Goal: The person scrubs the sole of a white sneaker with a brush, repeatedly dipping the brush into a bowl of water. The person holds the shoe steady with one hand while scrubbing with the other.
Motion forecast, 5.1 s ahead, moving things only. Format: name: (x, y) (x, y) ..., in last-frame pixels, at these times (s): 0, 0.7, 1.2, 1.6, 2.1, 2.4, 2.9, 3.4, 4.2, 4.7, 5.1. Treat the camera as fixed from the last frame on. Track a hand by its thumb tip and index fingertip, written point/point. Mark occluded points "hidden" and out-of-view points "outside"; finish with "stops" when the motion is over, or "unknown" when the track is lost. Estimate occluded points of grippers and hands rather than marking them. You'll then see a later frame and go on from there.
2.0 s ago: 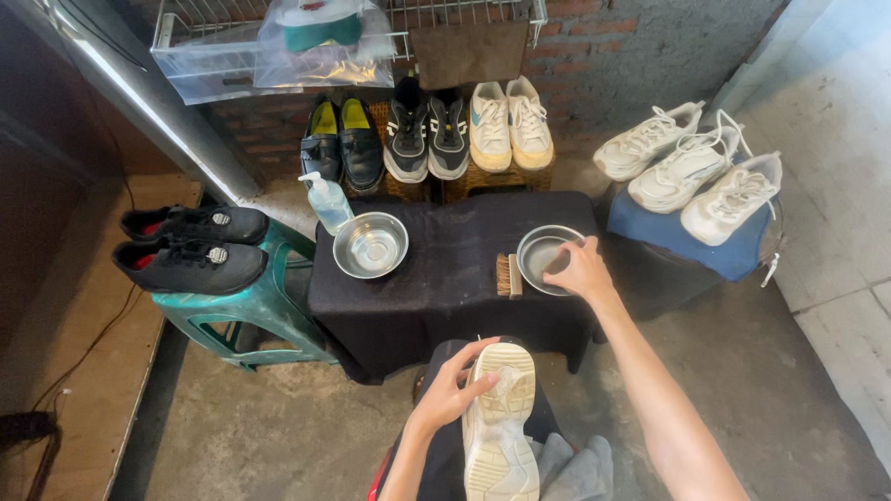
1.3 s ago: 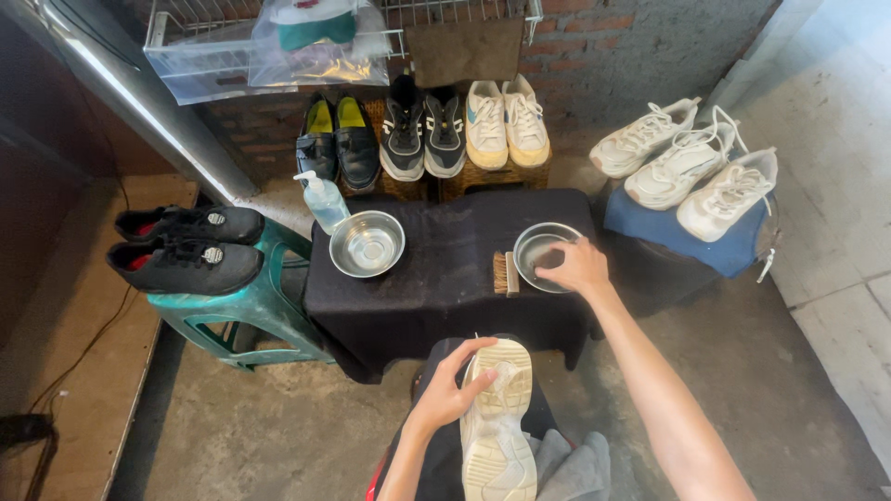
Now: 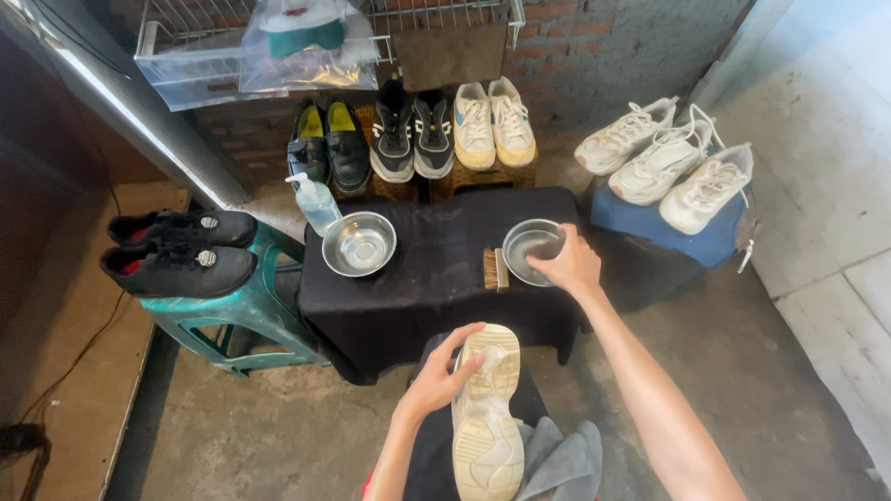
brown-backed scrub brush: (548, 248) (519, 382) (502, 405) (500, 388) (511, 350) (519, 334) (493, 382) (513, 328) (494, 383) (521, 331) (508, 359)
left hand: (482, 356)/(485, 328) (471, 356)/(475, 326) (471, 358)/(475, 328) (474, 360)/(479, 329) (476, 361)/(480, 330) (479, 371)/(475, 330) (472, 366)/(465, 324) (477, 370)/(469, 327) stops
right hand: (527, 259)/(560, 230) (511, 422)/(512, 351) (495, 449)/(486, 391) (498, 429)/(486, 371) (500, 383)/(505, 322) (506, 369)/(515, 312) (484, 427)/(478, 362) (499, 360)/(508, 305) (492, 432)/(478, 369) (511, 368)/(514, 310) (501, 399)/(498, 335)

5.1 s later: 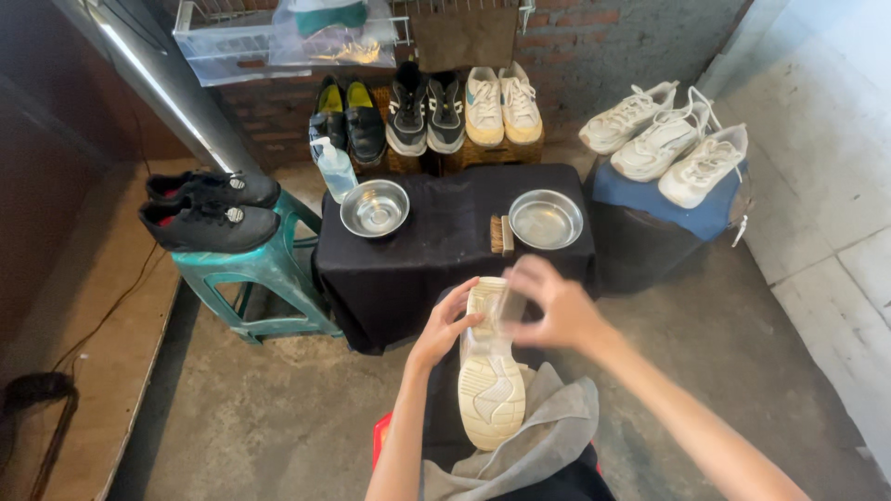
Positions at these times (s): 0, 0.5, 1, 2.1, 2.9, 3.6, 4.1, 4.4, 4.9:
brown-backed scrub brush: (512, 302) (516, 296) (511, 320) (515, 305) (519, 294) (512, 319) (526, 297) (530, 291) (514, 332)
right hand: (505, 338)/(503, 280) (508, 330)/(505, 276) (512, 358)/(498, 303) (508, 344)/(500, 289) (506, 326)/(508, 271) (509, 358)/(500, 304) (517, 331)/(519, 279) (518, 323)/(523, 268) (509, 372)/(499, 316)

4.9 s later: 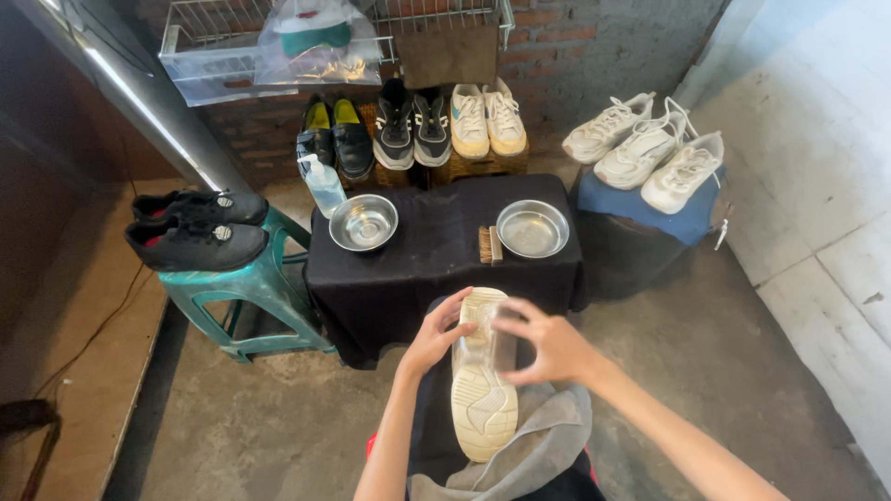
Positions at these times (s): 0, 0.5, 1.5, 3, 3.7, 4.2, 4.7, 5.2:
brown-backed scrub brush: (504, 341) (521, 289) (513, 296) (513, 313) (514, 309) (514, 280) (504, 298) (497, 315)
left hand: (478, 328)/(472, 288) (477, 326)/(471, 286) (474, 310)/(467, 276) (485, 338)/(461, 290) stops
right hand: (500, 382)/(489, 326) (514, 326)/(512, 271) (503, 333)/(504, 275) (507, 350)/(500, 296) (515, 346)/(501, 295) (501, 316)/(506, 266) (491, 335)/(491, 285) (481, 348)/(487, 296)

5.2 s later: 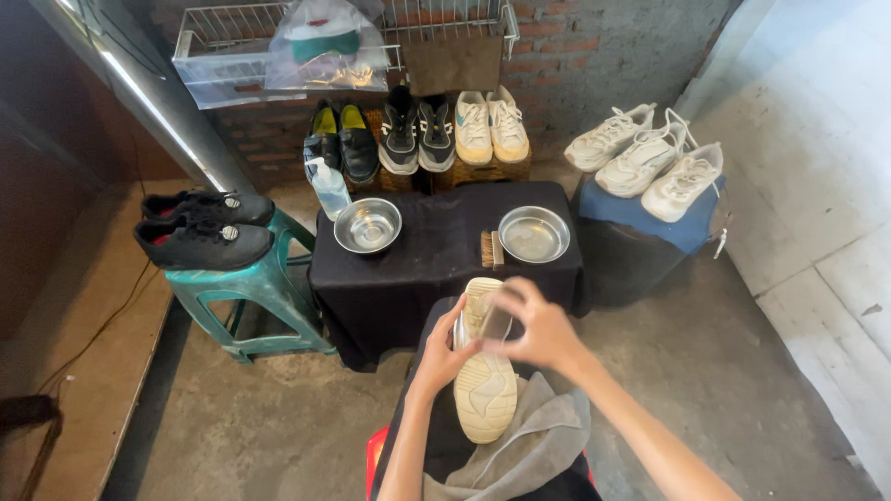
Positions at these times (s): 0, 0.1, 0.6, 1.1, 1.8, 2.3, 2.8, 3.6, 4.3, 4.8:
brown-backed scrub brush: (497, 319) (496, 320) (515, 287) (498, 318) (498, 323) (513, 293) (499, 322) (521, 290) (504, 294) (504, 304)
right hand: (481, 350)/(487, 299) (486, 354)/(485, 301) (499, 313)/(516, 267) (489, 353)/(488, 301) (491, 358)/(487, 307) (499, 323)/(508, 272) (494, 361)/(489, 310) (505, 320)/(513, 271) (490, 320)/(500, 269) (490, 335)/(496, 283)

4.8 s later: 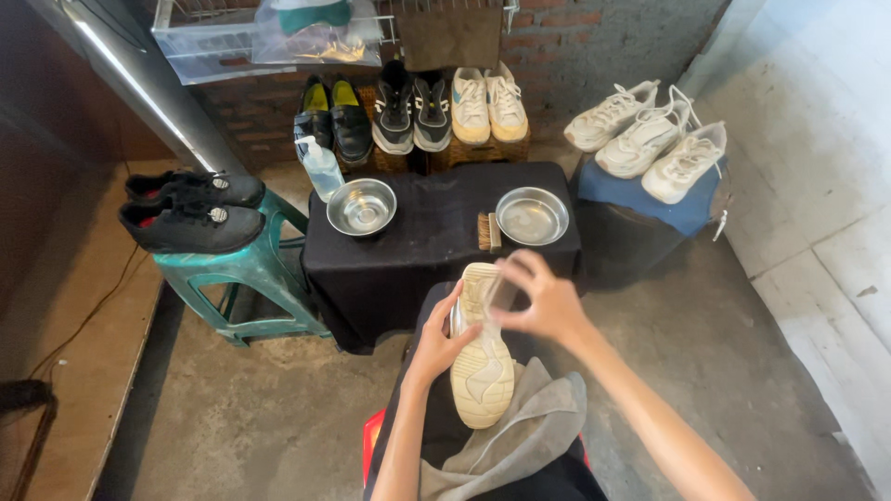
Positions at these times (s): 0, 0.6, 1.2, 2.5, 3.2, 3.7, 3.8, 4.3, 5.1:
brown-backed scrub brush: (503, 289) (498, 323) (501, 305) (512, 286) (496, 294) (495, 284) (497, 276) (480, 295) (486, 262)
right hand: (489, 320)/(496, 268) (495, 360)/(487, 307) (490, 337)/(495, 285) (492, 313)/(506, 269) (483, 317)/(495, 266) (482, 314)/(490, 262) (480, 303)/(496, 251) (468, 331)/(468, 272) (474, 284)/(482, 234)

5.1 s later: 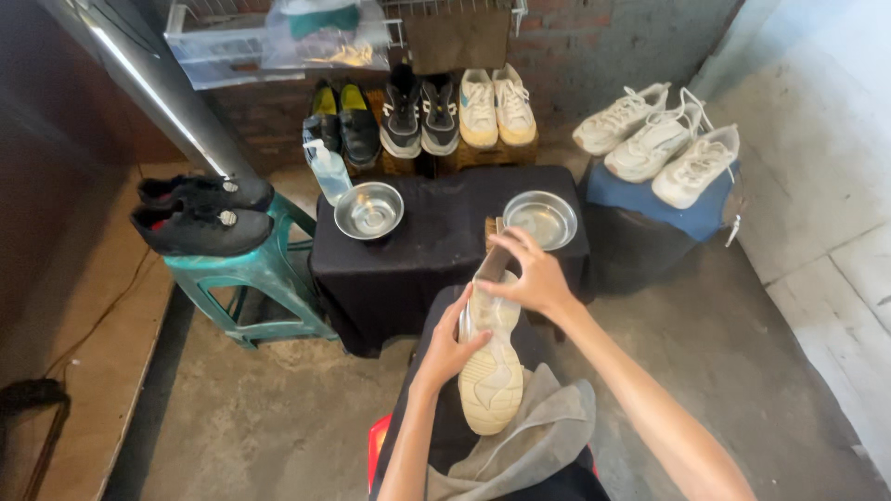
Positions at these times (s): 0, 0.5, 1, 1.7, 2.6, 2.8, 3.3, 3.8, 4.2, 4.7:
brown-backed scrub brush: (491, 266) (471, 313) (504, 266) (502, 293) (496, 296) (486, 308) (483, 299) (481, 275) (471, 307) (496, 270)
right hand: (480, 289)/(488, 238) (467, 352)/(455, 297) (490, 298)/(501, 244) (484, 317)/(499, 266) (481, 331)/(485, 277) (474, 346)/(475, 289) (471, 334)/(468, 276) (468, 310)/(467, 256) (466, 346)/(454, 291) (478, 295)/(491, 245)

